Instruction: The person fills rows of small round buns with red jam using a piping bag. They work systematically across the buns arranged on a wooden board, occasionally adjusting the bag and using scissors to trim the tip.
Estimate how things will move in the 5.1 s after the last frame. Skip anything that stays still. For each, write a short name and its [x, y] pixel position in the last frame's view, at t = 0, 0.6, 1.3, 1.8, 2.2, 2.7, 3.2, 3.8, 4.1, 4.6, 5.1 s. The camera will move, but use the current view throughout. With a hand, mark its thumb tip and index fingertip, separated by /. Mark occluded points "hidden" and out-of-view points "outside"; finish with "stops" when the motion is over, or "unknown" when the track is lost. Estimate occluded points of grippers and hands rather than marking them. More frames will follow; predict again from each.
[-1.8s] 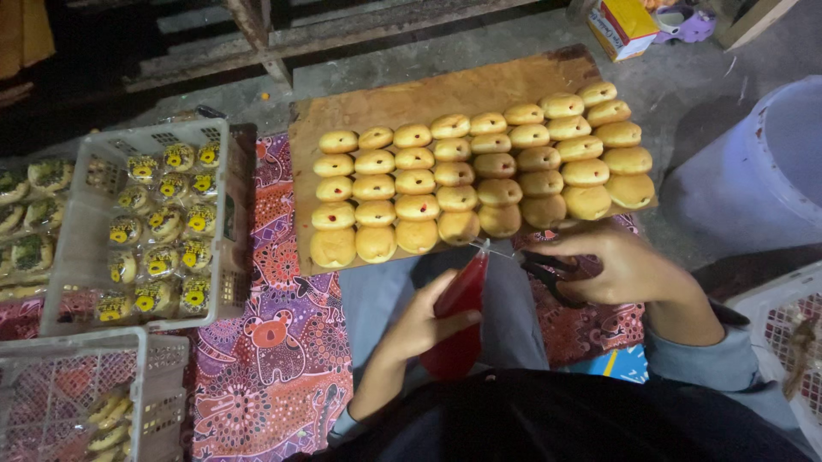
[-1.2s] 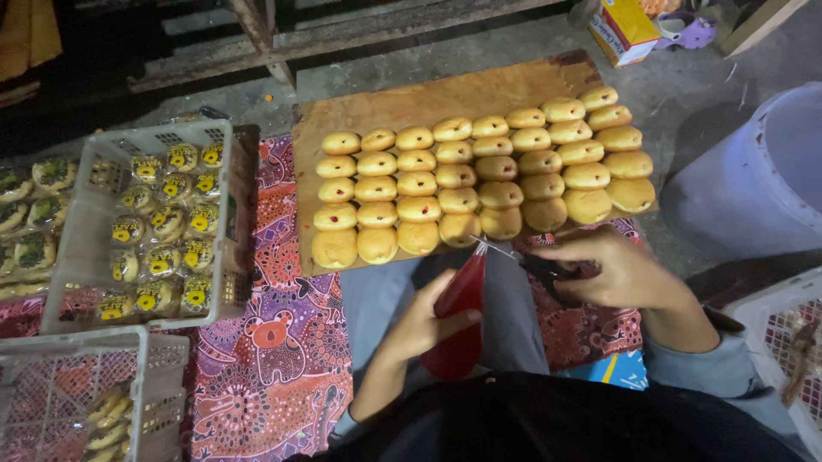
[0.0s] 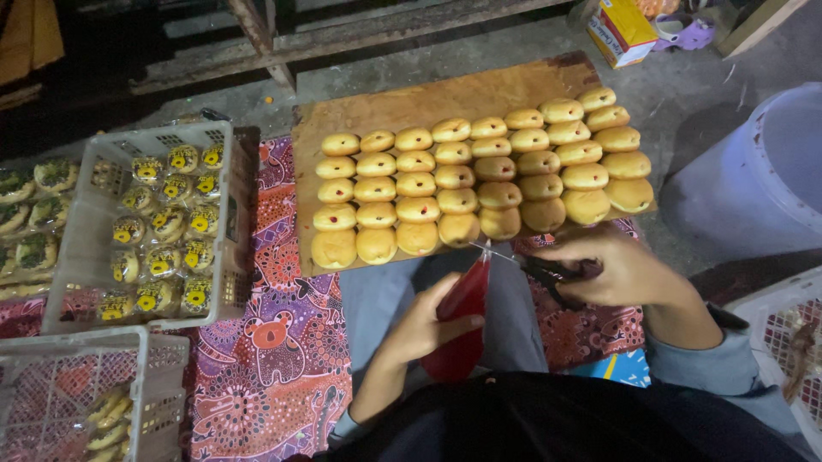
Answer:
red jam piping bag: [459, 322] [468, 329] [472, 331] [472, 331] [477, 332] [475, 335] [477, 337] [478, 339] [454, 334] [405, 320] [370, 222]
black-handled scissors: [541, 269] [557, 279] [567, 285] [564, 286] [574, 291] [569, 285] [577, 291] [596, 275] [559, 283] hidden hidden
left hand: [482, 324]/[479, 291] [493, 330]/[489, 297] [496, 334]/[491, 300] [495, 332]/[491, 299] [499, 335]/[494, 300] [500, 339]/[494, 305] [501, 341]/[495, 301] [502, 341]/[496, 296] [476, 336]/[470, 300] [407, 296]/[374, 275] [370, 238]/[364, 226]
right hand: [568, 291]/[538, 257] [589, 299]/[551, 267] [603, 309]/[564, 277] [600, 306]/[567, 280] [605, 317]/[571, 287] [605, 312]/[578, 288] [611, 325]/[572, 284] [605, 290]/[590, 267] [542, 293]/[548, 275] [406, 291]/[381, 273] [348, 194]/[342, 183]

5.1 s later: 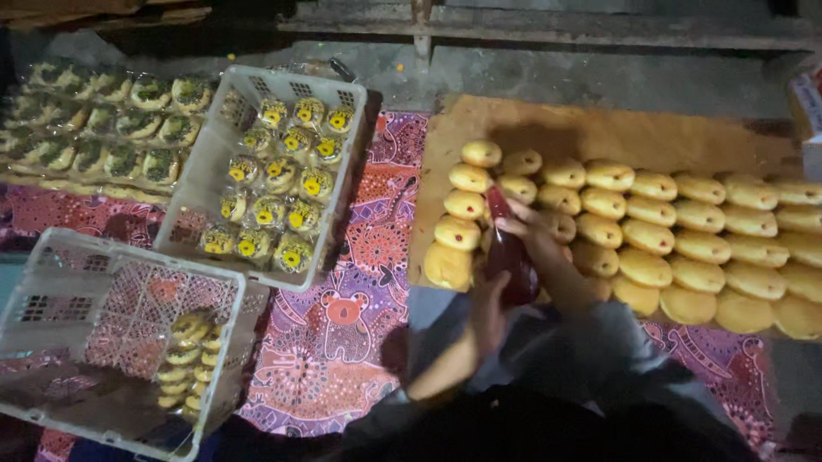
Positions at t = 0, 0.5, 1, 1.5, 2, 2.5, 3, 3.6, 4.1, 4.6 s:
red jam piping bag: [509, 257] [535, 236] [523, 223] [522, 223] [524, 225] [538, 213] [532, 204] [531, 203] [532, 203] [594, 251]
left hand: [504, 274]/[495, 254] [535, 252]/[538, 246] [519, 227]/[526, 219] [506, 226]/[518, 221] [505, 224]/[525, 219] [532, 222]/[551, 220] [520, 204]/[552, 214] [508, 203]/[534, 199] [516, 204]/[533, 201] [596, 284]/[569, 252]
right hand: [499, 223]/[491, 204] [488, 203]/[499, 199] [478, 194]/[485, 189] [482, 189]/[491, 186] [481, 192]/[487, 185] [497, 181]/[499, 173] [492, 168]/[492, 152] [496, 167]/[499, 156] [494, 159]/[496, 149] [619, 212]/[602, 208]

